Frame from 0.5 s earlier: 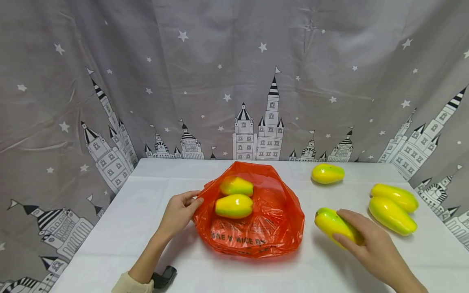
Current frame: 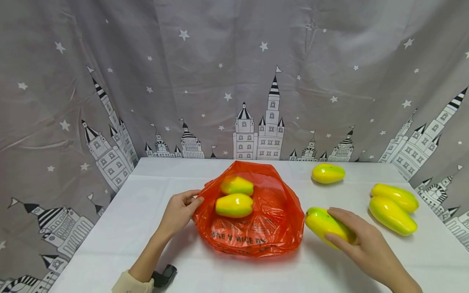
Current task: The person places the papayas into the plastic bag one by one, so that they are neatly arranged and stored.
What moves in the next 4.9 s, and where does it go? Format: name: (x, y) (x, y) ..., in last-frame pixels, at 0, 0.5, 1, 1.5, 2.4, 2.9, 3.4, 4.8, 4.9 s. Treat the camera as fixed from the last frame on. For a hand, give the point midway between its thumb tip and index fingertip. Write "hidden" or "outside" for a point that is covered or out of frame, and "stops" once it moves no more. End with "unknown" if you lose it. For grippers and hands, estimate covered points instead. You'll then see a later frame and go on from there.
yellow-green papaya: (329, 227) (315, 231) (306, 229) (289, 227) (254, 225) (239, 223) (232, 224) (229, 229) (229, 229)
right hand: (316, 222) (301, 226) (291, 224) (274, 223) (240, 223) (228, 219) (222, 220) (218, 224) (218, 224)

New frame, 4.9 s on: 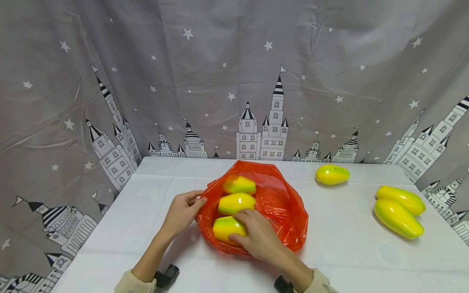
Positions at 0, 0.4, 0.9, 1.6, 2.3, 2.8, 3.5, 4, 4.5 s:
right hand: (221, 225) (223, 225) (227, 227) (249, 234) (267, 239) (290, 236) (321, 231) (344, 226) (362, 223)

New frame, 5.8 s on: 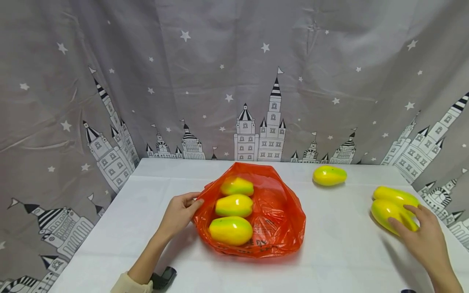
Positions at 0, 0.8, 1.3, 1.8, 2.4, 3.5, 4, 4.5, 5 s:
yellow-green papaya: (394, 217) (389, 219) (386, 224) (387, 225) (386, 225) (384, 228) (378, 228) (373, 227) (366, 226)
right hand: (390, 211) (379, 214) (374, 218) (375, 219) (376, 218) (373, 220) (367, 221) (363, 221) (357, 221)

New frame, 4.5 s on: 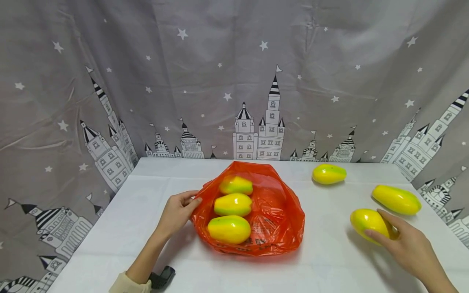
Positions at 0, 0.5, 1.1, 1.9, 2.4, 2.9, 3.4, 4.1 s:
yellow-green papaya: (372, 226) (365, 225) (354, 222) (342, 219) (328, 213) (307, 205) (284, 198) (262, 196)
right hand: (362, 220) (356, 220) (345, 218) (333, 213) (318, 208) (296, 199) (272, 193) (248, 192)

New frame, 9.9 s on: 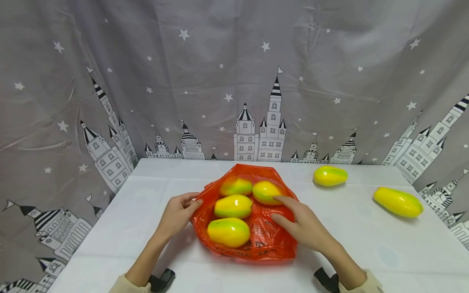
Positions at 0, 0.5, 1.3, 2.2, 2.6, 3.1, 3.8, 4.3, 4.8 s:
right hand: (263, 206) (274, 209) (302, 205) (315, 199) (317, 191) (318, 185) (315, 177) (317, 178) (314, 175)

